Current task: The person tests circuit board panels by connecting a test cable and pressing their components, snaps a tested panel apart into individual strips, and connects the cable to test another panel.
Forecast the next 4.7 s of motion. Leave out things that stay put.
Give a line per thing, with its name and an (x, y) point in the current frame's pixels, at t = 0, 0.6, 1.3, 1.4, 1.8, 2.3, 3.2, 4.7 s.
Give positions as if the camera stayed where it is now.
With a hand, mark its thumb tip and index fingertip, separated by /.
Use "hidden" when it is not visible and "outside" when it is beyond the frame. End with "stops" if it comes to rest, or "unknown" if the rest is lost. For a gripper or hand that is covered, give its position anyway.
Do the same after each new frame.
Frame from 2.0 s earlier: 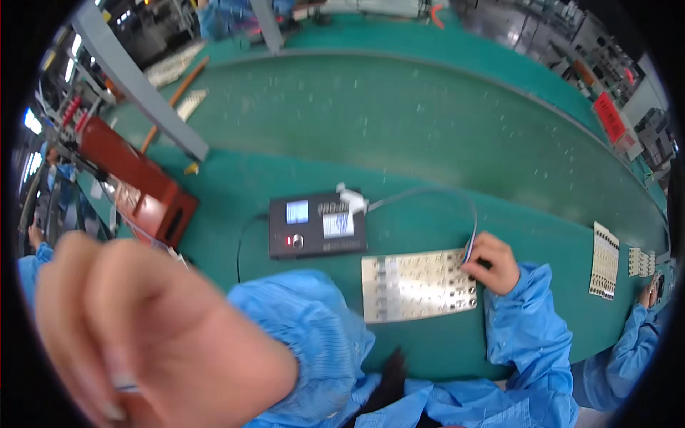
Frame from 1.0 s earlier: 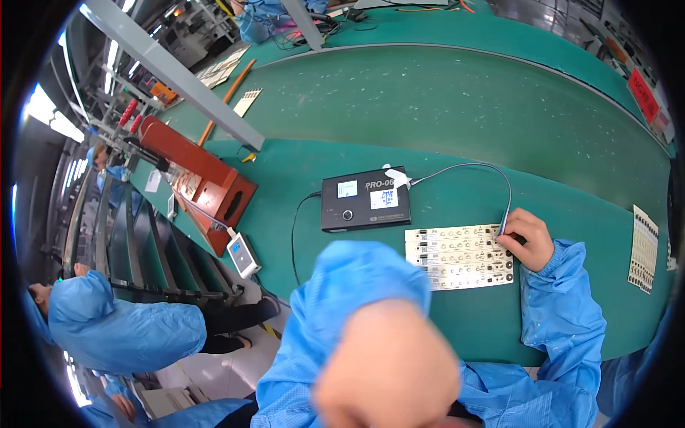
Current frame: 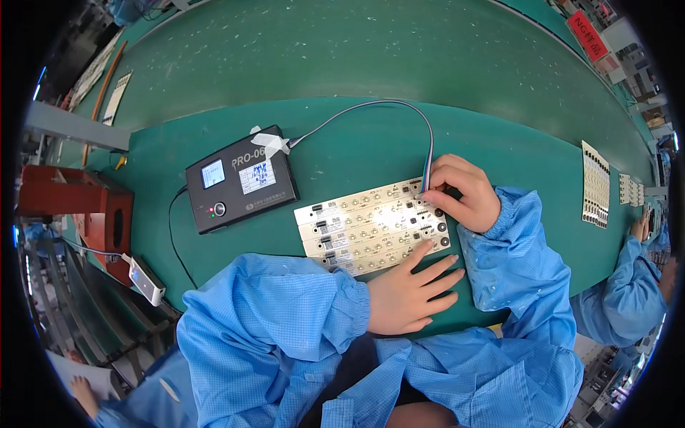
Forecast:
ribbon test cable with connector: (392, 102) (388, 103) (404, 113) (403, 117) (418, 120) (401, 119) (398, 99) (407, 124)
left hand: (426, 322)/(451, 295) (427, 325)/(448, 297) (445, 342)/(470, 316) (450, 345)/(472, 320) (460, 347)/(481, 323) (441, 340)/(466, 316) (406, 256)/(397, 222) (415, 280)/(413, 247)
right hand: (425, 200)/(432, 192) (426, 204)/(431, 197) (454, 221)/(462, 214) (461, 224)/(469, 219) (474, 228)/(483, 224) (449, 221)/(457, 215) (432, 195)/(440, 191) (452, 237)/(454, 229)

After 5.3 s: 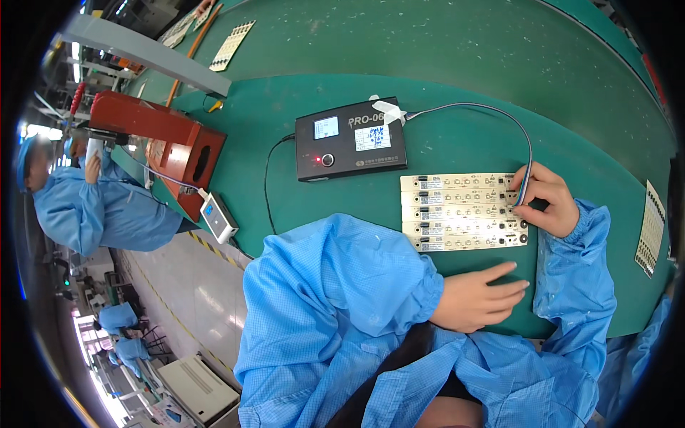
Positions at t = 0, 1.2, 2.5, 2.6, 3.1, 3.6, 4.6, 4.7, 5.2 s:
ribbon test cable with connector: (496, 109) (495, 108) (489, 101) (492, 99) (511, 103) (499, 121) (492, 116) (492, 116) (486, 124)
left hand: (482, 321)/(507, 302) (475, 311)/(505, 291) (476, 293)/(503, 275) (477, 292)/(504, 274) (483, 289)/(508, 271) (477, 325)/(506, 309) (474, 308)/(503, 291) (476, 307)/(504, 290) (471, 311)/(501, 295)
right hand: (518, 216)/(523, 208) (512, 209)/(519, 203) (502, 200)/(510, 195) (503, 197)/(511, 194) (505, 193)/(514, 189) (516, 229)/(524, 225) (513, 223)/(522, 219) (514, 223)/(523, 218) (510, 232)/(518, 227)

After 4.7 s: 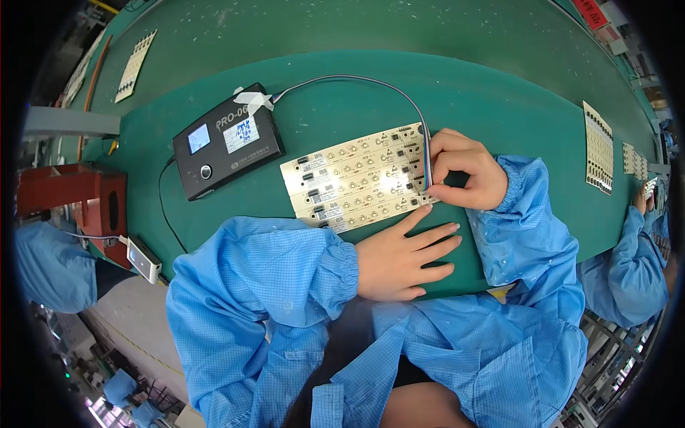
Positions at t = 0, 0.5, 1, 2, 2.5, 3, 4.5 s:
ribbon test cable with connector: (377, 81) (372, 92) (378, 97) (378, 92) (378, 90) (445, 65) (422, 97)
cream circuit board panel: (359, 179) (359, 179) (359, 179) (359, 179) (375, 188) (408, 189) (629, 203)
left hand: (418, 293)/(444, 267) (414, 298)/(443, 273) (422, 308)/(452, 286) (421, 309)/(452, 288) (380, 252)/(391, 178) (359, 231)/(377, 144) outside
right hand: (432, 195)/(442, 188) (431, 206)/(440, 199) (440, 219)/(454, 209) unknown

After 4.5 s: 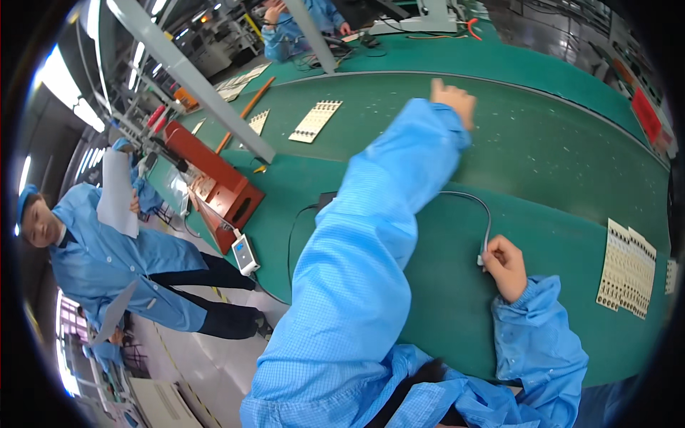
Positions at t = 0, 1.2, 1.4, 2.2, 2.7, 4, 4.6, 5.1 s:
ribbon test cable with connector: (469, 196) (465, 198) (453, 202) (454, 179) (464, 162) (461, 164) (466, 170) (467, 170)
cream circuit board panel: (315, 121) (329, 121) (320, 128) (434, 301) (447, 255) (440, 248) stops
left hand: (462, 125)/(462, 108) (341, 140)/(312, 133) (336, 147)/(307, 136) (395, 308)/(415, 251) (401, 276)/(413, 226) (399, 273)/(413, 227) (401, 282)/(414, 234) unknown
right hand: (481, 254)/(484, 257) (482, 251)/(486, 254) (473, 251)/(477, 254) (481, 223)/(480, 223) (484, 220)/(481, 215) (479, 230)/(486, 227) (485, 238)/(490, 235) (485, 238)/(491, 233)

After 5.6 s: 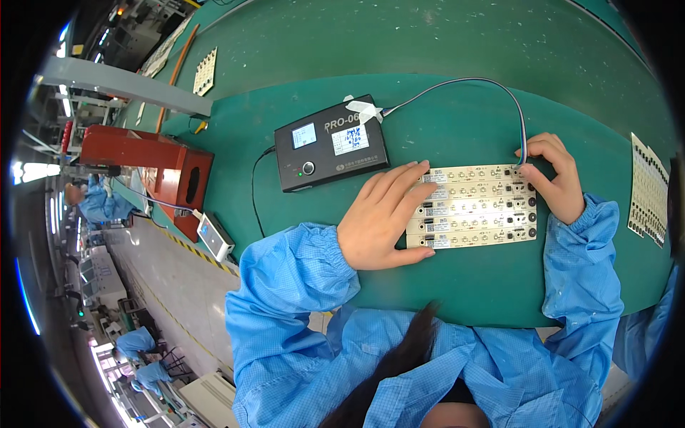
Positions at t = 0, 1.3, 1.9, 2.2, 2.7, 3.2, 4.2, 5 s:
ribbon test cable with connector: (482, 79) (473, 71) (468, 71) (481, 77) (472, 73) (481, 73) (481, 67) (484, 77)
right hand: (522, 172)/(527, 160) (507, 154)/(507, 150) (506, 159)/(509, 154) (519, 168)/(521, 164) (508, 160)/(512, 156) (517, 162)/(519, 158) (507, 133)/(507, 135) (517, 147)/(515, 138)

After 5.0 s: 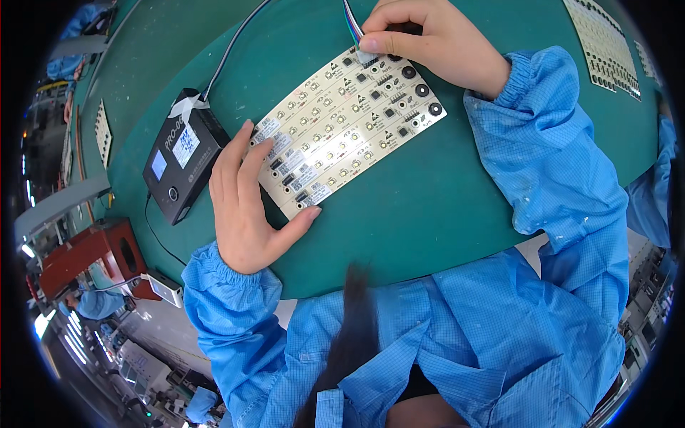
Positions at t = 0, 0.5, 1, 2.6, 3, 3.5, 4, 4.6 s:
ribbon test cable with connector: (264, 3) (262, 5) (255, 11) outside outside outside outside (287, 4)
right hand: (373, 54)/(369, 45) (366, 48)/(366, 43) (376, 59)/(371, 47) (394, 69)/(399, 66) (385, 66)/(385, 58) (384, 80)/(384, 73) (388, 81)/(392, 72) (408, 92)/(414, 82)

